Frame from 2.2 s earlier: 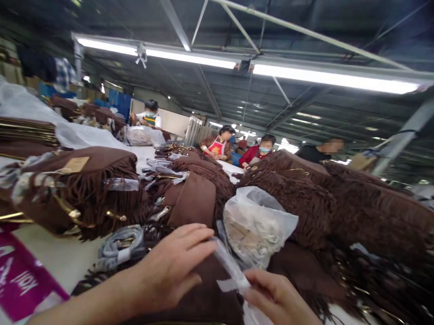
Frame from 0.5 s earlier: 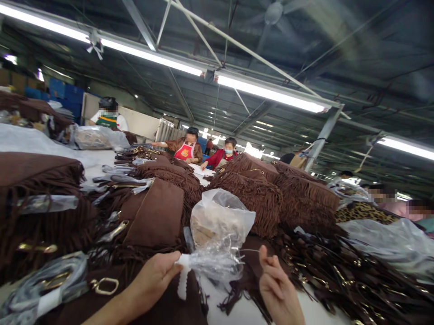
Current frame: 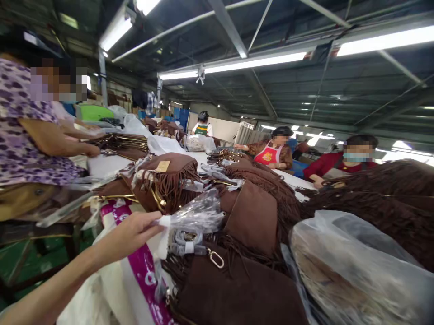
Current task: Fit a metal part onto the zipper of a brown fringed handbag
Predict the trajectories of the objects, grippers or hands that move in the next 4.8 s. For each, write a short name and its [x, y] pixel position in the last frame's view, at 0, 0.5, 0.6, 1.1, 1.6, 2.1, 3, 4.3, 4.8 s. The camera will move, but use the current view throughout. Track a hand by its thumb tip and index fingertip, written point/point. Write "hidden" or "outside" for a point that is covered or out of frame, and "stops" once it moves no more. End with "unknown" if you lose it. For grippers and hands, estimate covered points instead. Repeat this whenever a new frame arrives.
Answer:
bundle of clear plastic tag fasteners: [190, 218] [175, 234] [175, 234] [190, 238] [179, 245] stops
brown fringed handbag: [237, 293] [237, 293] [223, 273] [247, 315] [246, 299] [250, 290] [245, 304] [271, 320] [265, 306]
coiled strap wrapped in plastic: [186, 244] [186, 244] [186, 244] [224, 265] [212, 249] [212, 249] [212, 249] hidden hidden
left hand: [165, 226]/[154, 235] [148, 237]/[151, 243] [148, 237]/[152, 243] [172, 247]/[179, 236] [249, 273]/[249, 277] [245, 253]/[247, 259] [243, 238]/[240, 246] [239, 280]/[237, 290] outside

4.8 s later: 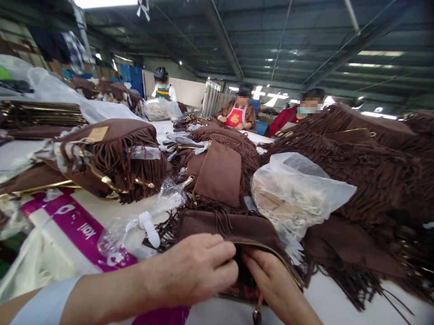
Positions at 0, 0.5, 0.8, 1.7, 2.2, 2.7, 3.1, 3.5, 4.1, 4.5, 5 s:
brown fringed handbag: [227, 244] [234, 250] [232, 248] [228, 253] [227, 252] [227, 252] [227, 250] [228, 250] [230, 249] [235, 251] [231, 248]
left hand: [226, 272]/[227, 275] [238, 262]/[251, 257] [255, 269]/[268, 269] [263, 259]/[268, 268] [260, 255]/[264, 261] [259, 252]/[264, 262] [257, 252]/[262, 261] [257, 252]/[265, 258] [256, 256]/[273, 264] [251, 254]/[266, 263] [260, 260]/[260, 273]
right hand: [240, 251]/[229, 251] [281, 277]/[272, 287] [280, 271]/[276, 287] [277, 274]/[267, 264] [269, 268]/[263, 253] [265, 260]/[262, 253] [265, 257]/[262, 251] [266, 258]/[262, 252] [272, 263]/[273, 263] [261, 280]/[264, 291] [266, 287]/[262, 291]

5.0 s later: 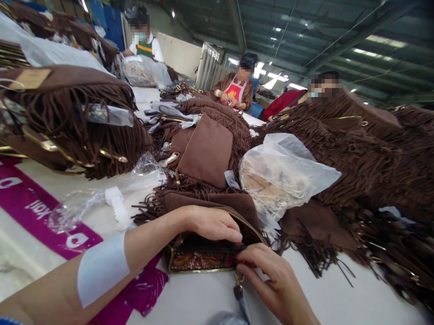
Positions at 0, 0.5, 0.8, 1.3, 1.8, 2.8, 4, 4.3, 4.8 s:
left hand: [239, 241]/[238, 252] [236, 236]/[236, 249] [235, 234]/[236, 247] [227, 231]/[235, 239] [225, 231]/[235, 238] [223, 229]/[236, 240] [234, 231]/[239, 237] [234, 233]/[238, 239] [242, 231]/[245, 234]
right hand: [241, 264]/[237, 269] [221, 273]/[216, 284] [216, 273]/[211, 281] [222, 267]/[215, 278] [224, 270]/[220, 281] [229, 287]/[220, 289] [257, 255]/[253, 260] [251, 252]/[246, 255] [260, 241]/[252, 234]

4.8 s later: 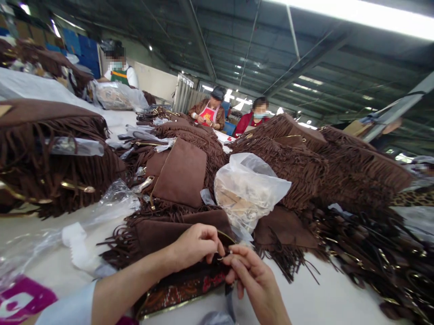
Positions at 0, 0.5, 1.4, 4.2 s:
brown fringed handbag: [180, 257] [180, 257] [181, 257] [195, 257]
left hand: [216, 251]/[219, 254] [226, 260]/[224, 255] [224, 257]/[225, 261] [91, 292]/[101, 296]
right hand: [233, 258]/[229, 253] [236, 255]/[229, 259] [231, 255]/[227, 258] outside/[113, 291]

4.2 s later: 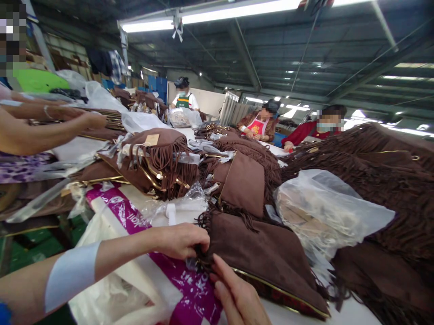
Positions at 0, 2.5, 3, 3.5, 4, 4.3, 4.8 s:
brown fringed handbag: [261, 260] [239, 208] [239, 208] [226, 241] [215, 236] [214, 235] [221, 240]
right hand: [217, 283]/[209, 258] [354, 175]/[352, 180] outside [353, 291]/[356, 304] [308, 306]/[289, 278] [316, 308]/[301, 302] [327, 304]/[337, 314]

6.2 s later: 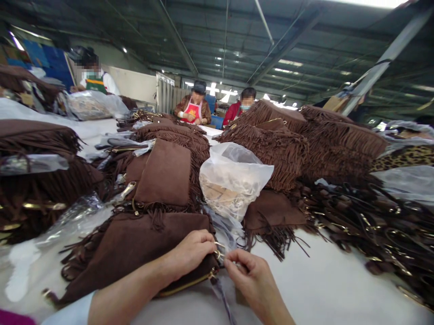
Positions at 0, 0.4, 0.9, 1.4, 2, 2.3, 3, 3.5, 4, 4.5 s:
brown paper hang tag with string: hidden hidden hidden hidden hidden hidden [219, 257] [227, 241] [222, 256] [200, 261]
left hand: [216, 249]/[213, 255] [214, 250]/[213, 258] [215, 252]/[218, 262] [212, 247]/[214, 253] [218, 239]/[218, 242] [222, 249]/[218, 249] [219, 241]/[213, 242] [213, 235]/[213, 238] [220, 248]/[223, 255] [199, 255]/[216, 235]
right hand: [225, 261]/[225, 273] [219, 254]/[219, 269] [220, 251]/[222, 265] [221, 249]/[220, 259] [221, 250]/[221, 263] [221, 248]/[220, 260] [234, 264]/[229, 262] [248, 251]/[234, 239] [227, 246]/[218, 250] [208, 262]/[205, 265]

